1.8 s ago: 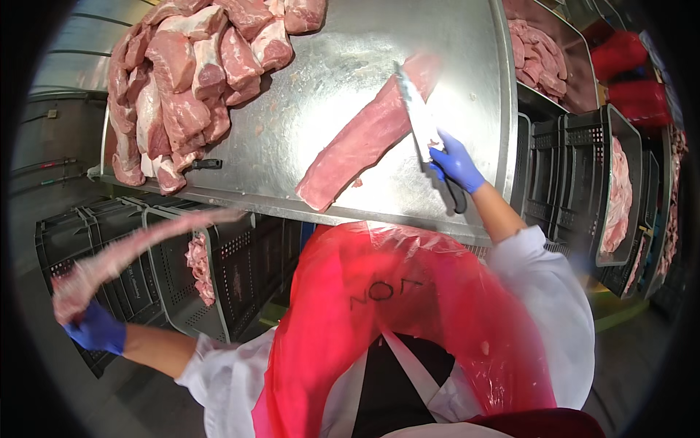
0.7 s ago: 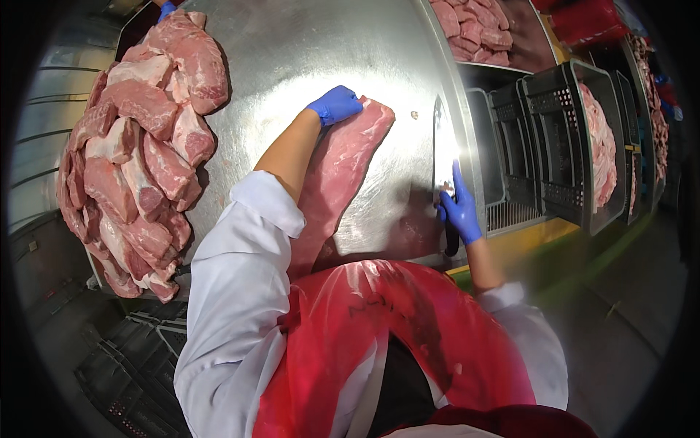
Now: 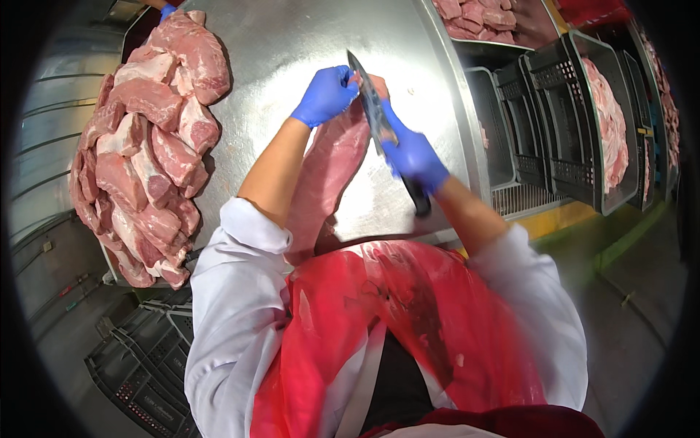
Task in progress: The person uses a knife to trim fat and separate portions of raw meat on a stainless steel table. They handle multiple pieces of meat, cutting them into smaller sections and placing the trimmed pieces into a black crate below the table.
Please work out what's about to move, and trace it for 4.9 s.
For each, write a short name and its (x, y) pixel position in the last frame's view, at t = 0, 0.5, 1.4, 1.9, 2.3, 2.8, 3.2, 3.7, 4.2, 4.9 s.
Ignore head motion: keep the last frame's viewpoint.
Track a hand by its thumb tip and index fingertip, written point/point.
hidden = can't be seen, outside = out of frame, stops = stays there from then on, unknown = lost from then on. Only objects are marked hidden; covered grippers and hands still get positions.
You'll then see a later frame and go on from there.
large black-handled knife: (383, 131) (351, 127) (313, 152) (340, 170) (402, 215) (474, 198) (445, 180) (429, 157) (438, 159) (435, 155)
long lean pork loin: (331, 164) (322, 164) (316, 179) (326, 164) (337, 121) (347, 105) (363, 80) hidden hidden hidden
cut half of pork loin: hidden hidden hidden hidden (262, 200) (334, 144) (391, 96) hidden hidden hidden
pork loin with fat cap: (200, 57) (200, 57) (200, 57) (200, 57) (200, 57) (200, 57) (200, 57) (205, 45) (205, 50) (272, 112)
left hand: (362, 77)/(349, 89) (312, 92)/(312, 95) (293, 238)/(257, 224) (317, 208)/(297, 187) (243, 190)/(258, 174) (352, 132)/(314, 103) (361, 64)/(373, 57) (235, 59)/(199, 64) (230, 76)/(208, 68) (295, 180)/(284, 164)
right hand: (385, 133)/(388, 100) (351, 135)/(347, 102) (331, 162)/(306, 135) (362, 186)/(340, 160) (420, 231)/(409, 195) (473, 224)/(488, 192) (449, 210)/(459, 180) (432, 187)/(444, 153) (436, 187)/(448, 154) (433, 177)/(439, 152)

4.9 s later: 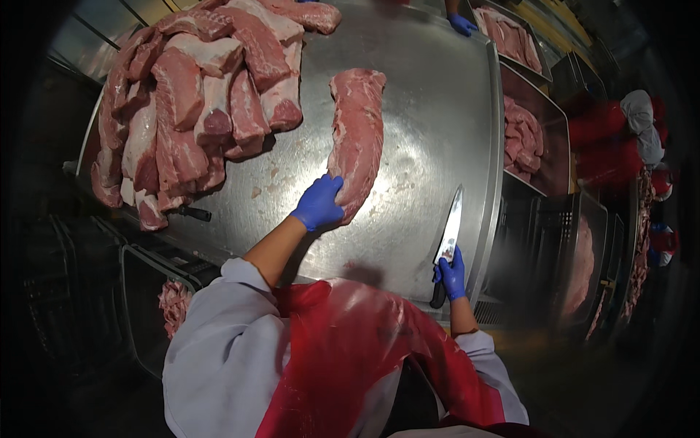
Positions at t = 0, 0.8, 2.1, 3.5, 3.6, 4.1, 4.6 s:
large black-handled knife: (448, 243) (441, 199) (432, 180) (411, 231) (409, 231) (434, 283) (383, 226)
pork loin with fat cap: (357, 142) (379, 223) (381, 225) (377, 229) stops
thin strip of meat trimming: hidden hidden hidden (415, 159) (417, 160) (304, 178) (308, 214)
left hand: (341, 208)/(338, 189) (405, 161)/(399, 162) (417, 168)/(410, 166) (421, 146)/(416, 144) (420, 146)/(415, 145) (275, 134)/(269, 136) (352, 212)/(350, 210)
right hand: (440, 259)/(451, 243) (437, 193)/(445, 185) (431, 185)/(442, 162) (418, 242)/(409, 208) (416, 246)/(404, 212) (446, 290)/(427, 255) (384, 235)/(382, 204)

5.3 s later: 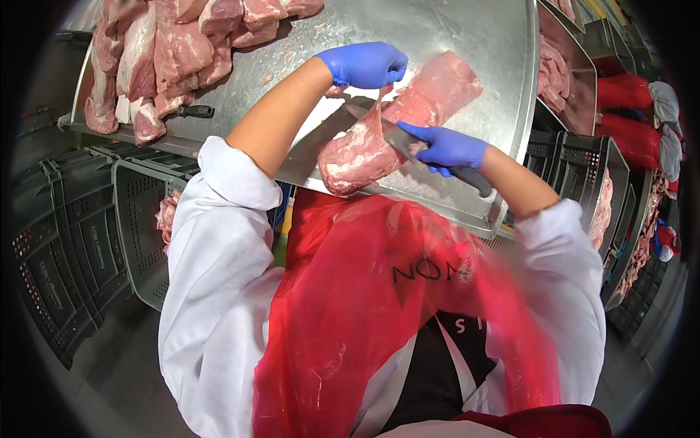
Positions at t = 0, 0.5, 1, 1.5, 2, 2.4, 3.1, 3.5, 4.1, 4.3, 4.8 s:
large black-handled knife: (413, 148) (406, 177) (388, 193) (349, 213) (448, 173) (484, 173) (508, 193) (516, 184) (490, 102) (486, 80) (469, 91)
pork loin with fat cap: (399, 124) (398, 122) (399, 129) (396, 133) (396, 133) (410, 119) (402, 100) (433, 82) (439, 77) (439, 73) (430, 75)
thin strip of meat trimming: (377, 96) (364, 97) (321, 116) (142, 200) hidden hidden hidden hidden hidden hidden hidden
left hand: (398, 76)/(389, 79) (385, 64)/(375, 68) (343, 48)/(333, 59) (54, 262)/(48, 232) (158, 263)/(144, 252) (395, 156)/(397, 112) (384, 113)/(376, 107) (446, 104)/(455, 61) (452, 80)/(446, 39) (453, 81)/(453, 37) (448, 79)/(445, 35)
right hand: (428, 162)/(405, 129) (416, 183)/(394, 148) (398, 196)/(374, 164) (367, 227)/(343, 188) (441, 193)/(453, 160) (478, 182)/(492, 156) (501, 204)/(515, 183) (505, 197)/(515, 185) (488, 98)/(507, 89) (488, 73)/(502, 66) (467, 83)/(482, 73)

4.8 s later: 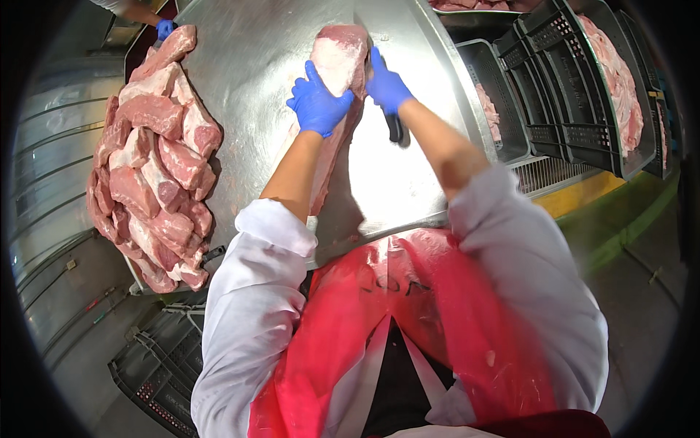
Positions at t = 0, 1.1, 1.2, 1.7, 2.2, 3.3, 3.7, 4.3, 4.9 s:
large black-handled knife: (381, 82) (353, 86) (352, 92) (367, 142) (370, 156) (461, 190) (334, 110) (313, 122) (320, 141)
pork loin with fat cap: (326, 112) (320, 118) (323, 120) (322, 113) (326, 122) (300, 135) (292, 146) (286, 154) (280, 165)
ragged fatty meat strip: hidden hidden hidden hidden hidden hidden hidden (260, 145) (255, 181)
left hand: (350, 94)/(311, 61) (331, 111)/(284, 87) (338, 128)/(294, 98) (333, 107)/(291, 83) (337, 117)/(297, 89) (279, 129)/(273, 131) (268, 142)/(266, 143) (258, 148)/(256, 143) (234, 179)/(234, 173)
right hand: (369, 79)/(381, 51) (353, 97)/(358, 61) (353, 101)/(356, 65) (359, 132)/(358, 94) (368, 154)/(365, 116) (461, 203)/(460, 160) (332, 118)/(327, 78) (311, 126)/(280, 126) (334, 136)/(298, 146)

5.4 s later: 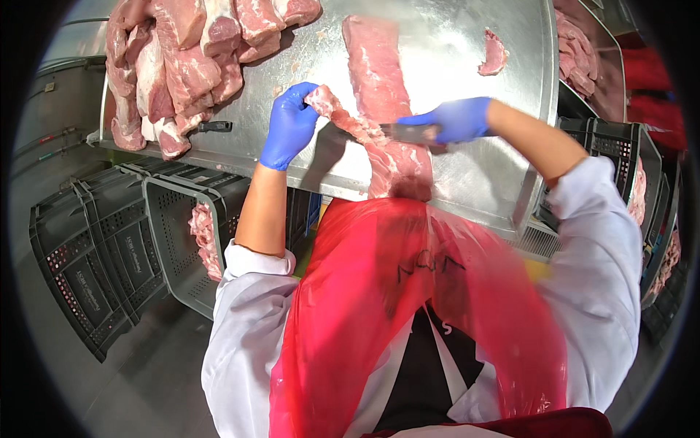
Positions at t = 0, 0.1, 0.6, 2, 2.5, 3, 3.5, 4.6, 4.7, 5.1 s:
large black-handled knife: (427, 134) (424, 146) (474, 153) (492, 177) (450, 190) (452, 188) (495, 166) (492, 152) stops
pork loin with fat cap: (386, 112) (385, 112) (381, 114) (372, 106) (374, 103) (378, 103) (344, 65) stops
small crescent meat offcut: (493, 54) (493, 54) (493, 54) (493, 54) (493, 54) (493, 54) (493, 54) (485, 54) (465, 63) (339, 133)
ragged fatty meat strip: (341, 116) (334, 122) (333, 161) (363, 182) (397, 162) (376, 164) (184, 241) hidden hidden hidden
left hand: (317, 104)/(321, 97) (314, 111)/(316, 104) (382, 175)/(368, 147) (369, 187)/(376, 172) (394, 167)/(396, 155) (363, 157)/(370, 133) (192, 255)/(179, 251) (345, 159)/(332, 150) (336, 170)/(323, 160) (335, 156)/(312, 135)
right hand: (443, 139)/(410, 127) (446, 155)/(414, 140) (479, 168)/(460, 126) (502, 193)/(495, 151) (449, 203)/(421, 170) (461, 205)/(425, 172) (497, 179)/(487, 136) (484, 52)/(485, 29) (478, 39)/(474, 22) (375, 73)/(359, 53)

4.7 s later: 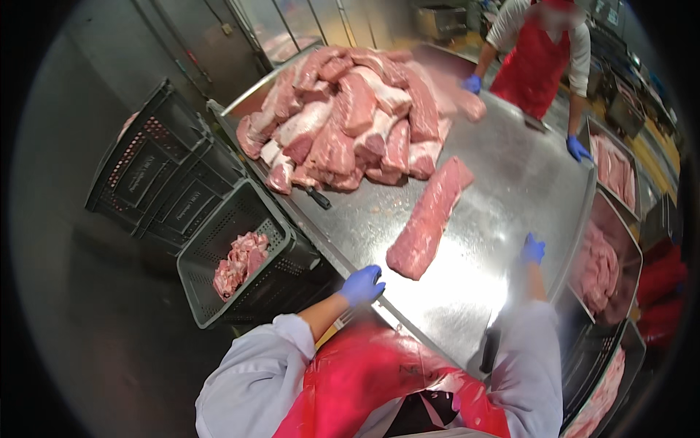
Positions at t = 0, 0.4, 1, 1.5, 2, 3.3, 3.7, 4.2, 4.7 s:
large black-handled knife: (493, 331) (495, 330) (498, 328) (507, 328) (512, 361) (529, 251) (521, 270) (516, 299) (504, 304)
pork loin with fat cap: (430, 219) (430, 219) (430, 219) (438, 214) (470, 229) (480, 284) (479, 290) (481, 293) (480, 283)
small crescent meat offcut: (508, 258) (409, 258) (217, 241) hidden hidden hidden hidden hidden hidden
left hand: (381, 284)/(377, 272) (396, 267)/(390, 247) (229, 242)/(220, 225) (433, 250)/(446, 249) (443, 233)/(463, 206) (444, 326)/(456, 304) (451, 280)/(449, 273) (488, 263)/(488, 266) (500, 265)/(494, 263)
right hand: (527, 246)/(530, 232) (449, 234)/(448, 217) (496, 358)/(521, 334) (498, 361)/(507, 351) (489, 379)/(505, 371) (518, 264)/(522, 260) (512, 264)/(516, 270) (507, 297)/(509, 299) (504, 298)/(506, 299)

